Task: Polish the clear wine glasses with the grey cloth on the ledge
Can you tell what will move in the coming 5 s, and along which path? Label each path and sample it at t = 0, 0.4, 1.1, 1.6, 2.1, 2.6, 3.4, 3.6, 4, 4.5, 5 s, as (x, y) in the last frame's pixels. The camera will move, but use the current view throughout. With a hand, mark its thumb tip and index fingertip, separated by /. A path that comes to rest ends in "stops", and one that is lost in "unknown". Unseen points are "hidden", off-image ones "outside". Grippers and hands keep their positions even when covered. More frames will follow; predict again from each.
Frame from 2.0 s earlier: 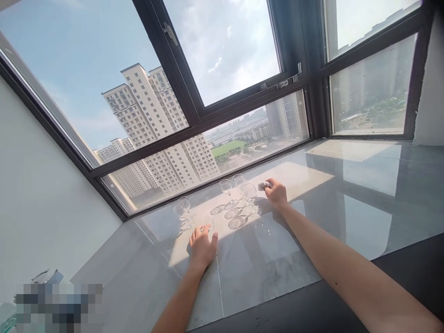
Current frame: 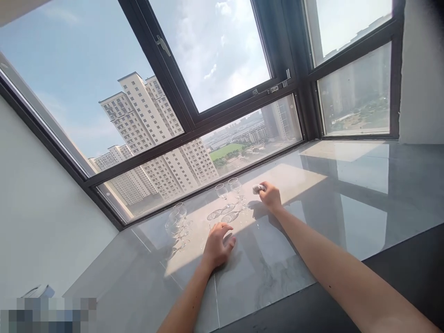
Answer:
clear wine glass: (236, 197) (235, 197) (202, 211) (191, 211) (184, 211) stops
clear wine glass: (222, 192) (222, 192) (222, 192) (222, 192) (222, 192) (222, 194) (192, 214) stops
left hand: (234, 238)/(235, 230) (256, 217)/(251, 205) (220, 231)/(216, 224) (210, 222)/(204, 219) (233, 220)/(231, 215) (237, 213)/(233, 207) (215, 233)/(206, 228) (214, 232)/(205, 228) (213, 232)/(206, 228) (212, 234)/(204, 229) (242, 221)/(240, 213)

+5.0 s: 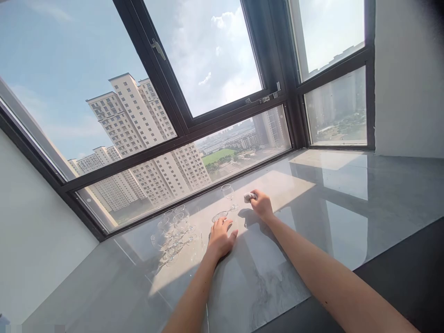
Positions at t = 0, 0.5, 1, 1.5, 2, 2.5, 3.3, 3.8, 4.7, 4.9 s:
grey cloth: (250, 197) (249, 197) (249, 198) (248, 198) (235, 197) (202, 216) (206, 222) (203, 222) (205, 219) (200, 223)
clear wine glass: (228, 196) (227, 198) (192, 237) (180, 238) (174, 242) (174, 242) (174, 242) (178, 241) (194, 226) (188, 222)
left hand: (234, 230)/(232, 222) (242, 215)/(239, 210) (213, 257)/(212, 250) (194, 255)/(192, 252) (207, 258)/(198, 272) (203, 258)/(196, 270) (179, 251)/(177, 263) (185, 250)/(176, 246) (196, 234)/(201, 231) (191, 231)/(196, 230)
right hand: (252, 199)/(249, 198) (252, 199)/(249, 198) (252, 200)/(249, 199) (251, 200)/(248, 198) (236, 200)/(235, 196) (205, 219)/(200, 216) (210, 223)/(205, 208) (209, 223)/(202, 214) (210, 220)/(204, 218) (205, 225)/(200, 224)

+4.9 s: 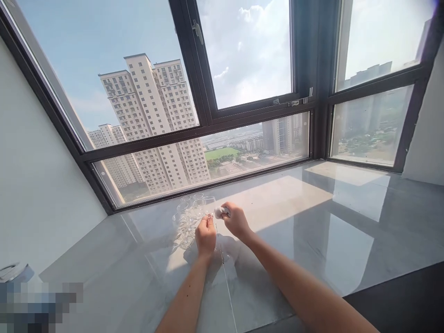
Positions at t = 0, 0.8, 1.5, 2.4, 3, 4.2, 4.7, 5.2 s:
grey cloth: (221, 212) (228, 205) (232, 205) (223, 212) (222, 211) (230, 208) (228, 204) (229, 204)
clear wine glass: (210, 209) (218, 219) (224, 215) (215, 215) (218, 227) (216, 211) (219, 218) (215, 212)
left hand: (210, 218)/(214, 218) (216, 225)/(221, 225) (216, 222)/(219, 222) (213, 218)/(215, 223) (216, 224)/(219, 229) (215, 221)/(218, 220) (215, 225)/(219, 229) (213, 222)/(213, 219)
right hand: (226, 215)/(220, 212) (234, 208)/(227, 205) (237, 209)/(233, 203) (228, 215)/(223, 213) (229, 213)/(221, 211) (232, 210)/(232, 206) (233, 208)/(228, 204) (234, 208)/(229, 205)

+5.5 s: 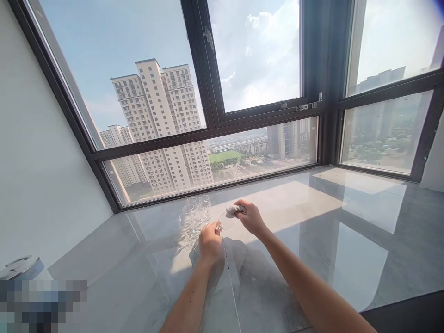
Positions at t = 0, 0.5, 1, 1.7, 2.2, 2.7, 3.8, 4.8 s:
grey cloth: (233, 211) (236, 217) (233, 214) (239, 226) (237, 211) (231, 217) (256, 204) (260, 199)
clear wine glass: (224, 222) (229, 224) (227, 225) (226, 224) (223, 216) (223, 220) (261, 201) (266, 198)
left hand: (218, 227)/(222, 232) (229, 228)/(229, 227) (223, 218)/(228, 222) (217, 214)/(222, 219) (230, 222)/(228, 224) (227, 228)/(223, 235) (209, 223)/(213, 223) (208, 223)/(204, 221)
right hand: (239, 214)/(234, 211) (242, 219)/(238, 215) (236, 217)/(234, 213) (241, 225)/(240, 221) (240, 213)/(238, 206) (236, 219)/(228, 210) (260, 206)/(258, 201) (263, 203)/(261, 192)

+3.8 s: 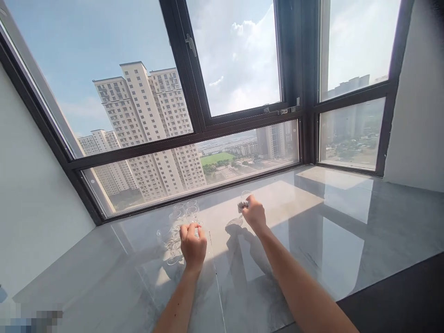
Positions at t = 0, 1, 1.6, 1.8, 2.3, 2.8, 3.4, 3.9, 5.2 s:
grey cloth: (243, 206) (246, 201) (244, 202) (232, 210) (222, 219) (214, 226) (223, 216) (219, 218) (214, 243)
clear wine glass: (246, 203) (251, 200) (252, 197) stops
clear wine glass: (170, 240) (170, 240) (164, 239) (164, 237) (182, 231) (203, 229) (212, 235) (205, 226) (206, 234)
left hand: (197, 229)/(200, 228) (195, 229)/(191, 227) (170, 234)/(147, 232) (166, 237)/(145, 241) (189, 234)/(184, 226) (202, 231)/(204, 229) (210, 239)/(213, 239) (202, 232)/(203, 235) (200, 223)/(205, 228)
right hand: (247, 208)/(244, 203) (249, 205)/(248, 194) (247, 206)/(245, 195) (236, 213)/(232, 203) (227, 221)/(222, 211) (218, 229)/(214, 214) (227, 217)/(223, 204) (221, 218)/(222, 206) (217, 238)/(212, 227)

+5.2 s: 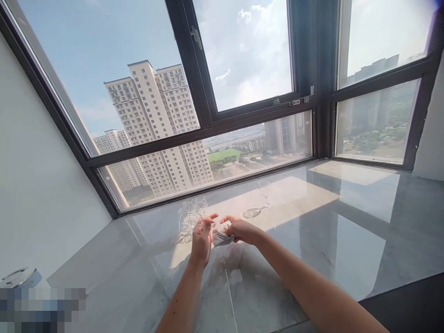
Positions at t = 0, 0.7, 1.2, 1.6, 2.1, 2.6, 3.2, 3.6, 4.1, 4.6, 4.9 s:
grey cloth: (223, 238) (288, 190) (300, 181) (301, 181) (298, 180) (297, 181) (282, 188) (213, 215) (215, 217) (220, 211) (221, 210)
clear wine glass: (215, 229) (234, 232) (271, 207) (266, 206) (265, 204) (270, 200) stops
clear wine glass: (201, 208) (201, 208) (201, 208) (201, 208) (201, 208) (201, 208) (201, 208) (199, 213) (200, 212) (207, 218) (211, 219)
left hand: (208, 218)/(214, 223) (249, 240)/(249, 240) (279, 218)/(277, 214) (275, 211)/(272, 206) (274, 210)/(270, 207) (264, 217)/(265, 212) (189, 231)/(178, 222) (191, 232)/(187, 221) (198, 222)/(195, 211) (202, 226)/(206, 219) (204, 224)/(210, 226)
right hand: (226, 234)/(221, 222) (286, 188)/(291, 180) (301, 182)/(310, 176) (301, 181)/(310, 176) (298, 183)/(307, 176) (296, 184)/(305, 177) (278, 190)/(287, 181) (215, 216)/(215, 204) (219, 217)/(220, 205) (221, 213)/(222, 202) (224, 212)/(224, 201)

